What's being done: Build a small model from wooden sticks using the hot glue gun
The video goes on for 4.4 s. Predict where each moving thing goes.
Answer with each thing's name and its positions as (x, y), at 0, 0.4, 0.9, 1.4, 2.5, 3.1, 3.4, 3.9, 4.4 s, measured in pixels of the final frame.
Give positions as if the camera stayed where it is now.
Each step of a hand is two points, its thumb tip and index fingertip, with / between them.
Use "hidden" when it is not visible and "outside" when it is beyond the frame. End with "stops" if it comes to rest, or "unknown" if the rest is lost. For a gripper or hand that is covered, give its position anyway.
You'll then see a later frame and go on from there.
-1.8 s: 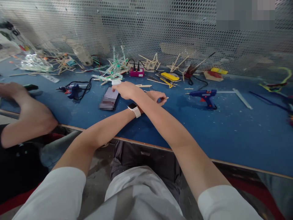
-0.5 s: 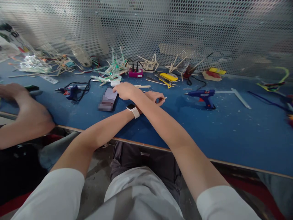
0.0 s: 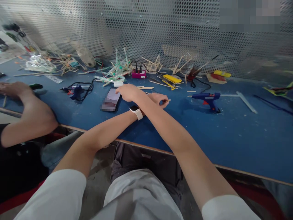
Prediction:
left hand: (166, 101)/(165, 104) (167, 102)/(165, 105) (167, 102)/(165, 106) (167, 102)/(164, 106) (167, 102)/(165, 106) (167, 102)/(165, 106) (166, 101)/(164, 104) (169, 100)/(166, 104) (172, 99)/(168, 102)
right hand: (125, 94)/(116, 93) (125, 93)/(117, 92) (125, 94)/(116, 94) (125, 93)/(115, 93) (122, 97)/(116, 99) (124, 94)/(116, 95) (122, 90)/(112, 86) (170, 94)/(175, 91) (168, 99)/(170, 99)

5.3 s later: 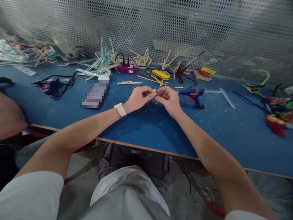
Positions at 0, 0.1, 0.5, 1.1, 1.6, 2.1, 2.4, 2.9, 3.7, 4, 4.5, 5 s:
left hand: (156, 94)/(154, 97) (155, 93)/(154, 96) (155, 92)/(154, 96) (155, 93)/(155, 95) (157, 93)/(153, 96) (160, 94)/(154, 97) stops
right hand: (151, 97)/(157, 93) (150, 98)/(157, 93) (149, 97)/(156, 92) (150, 99)/(156, 91) (154, 94)/(158, 90) (156, 93)/(155, 88) (156, 93)/(153, 87) (156, 93)/(153, 88) (157, 93)/(152, 90) (157, 93)/(152, 90) (160, 93)/(151, 90) (160, 92)/(152, 90)

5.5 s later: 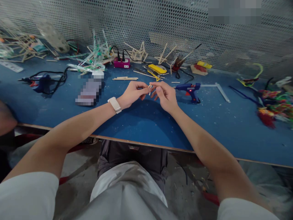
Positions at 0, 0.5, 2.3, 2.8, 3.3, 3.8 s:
left hand: (157, 89)/(149, 94) (156, 89)/(148, 94) (88, 80)/(90, 84) (94, 80)/(90, 81) (89, 96)/(89, 74) (89, 99)/(89, 76)
right hand: (157, 87)/(148, 86) (155, 89)/(148, 85) (150, 91)/(145, 86) stops

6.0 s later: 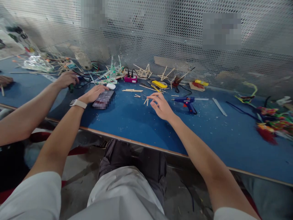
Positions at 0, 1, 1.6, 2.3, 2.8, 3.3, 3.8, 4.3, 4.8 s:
left hand: (105, 89)/(109, 90) (104, 95)/(107, 85) (102, 97)/(107, 88) (103, 97)/(108, 88) (102, 90)/(106, 88) (100, 93)/(105, 88) (101, 92)/(106, 88) (104, 91)/(109, 90) (104, 91)/(107, 90)

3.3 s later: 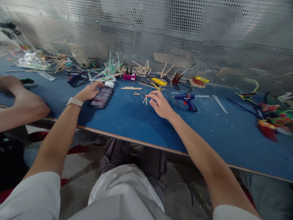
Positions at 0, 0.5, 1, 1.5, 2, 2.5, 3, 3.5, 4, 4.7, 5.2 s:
left hand: (98, 92)/(104, 86) (100, 90)/(104, 86) (102, 89)/(107, 88) (102, 89)/(106, 88) (100, 88)/(104, 87) (101, 85)/(105, 83) unknown

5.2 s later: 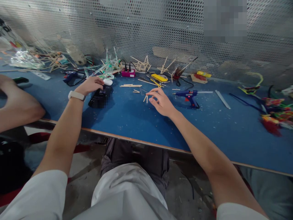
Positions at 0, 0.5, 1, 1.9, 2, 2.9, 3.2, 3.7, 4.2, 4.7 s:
left hand: (103, 89)/(104, 85) (104, 86)/(103, 85) (104, 87)/(104, 86) (105, 86)/(104, 86) (105, 86)/(105, 86) (99, 106)/(105, 85) (104, 103)/(106, 81) (102, 104)/(105, 81) (103, 102)/(103, 80) (99, 94)/(103, 79)

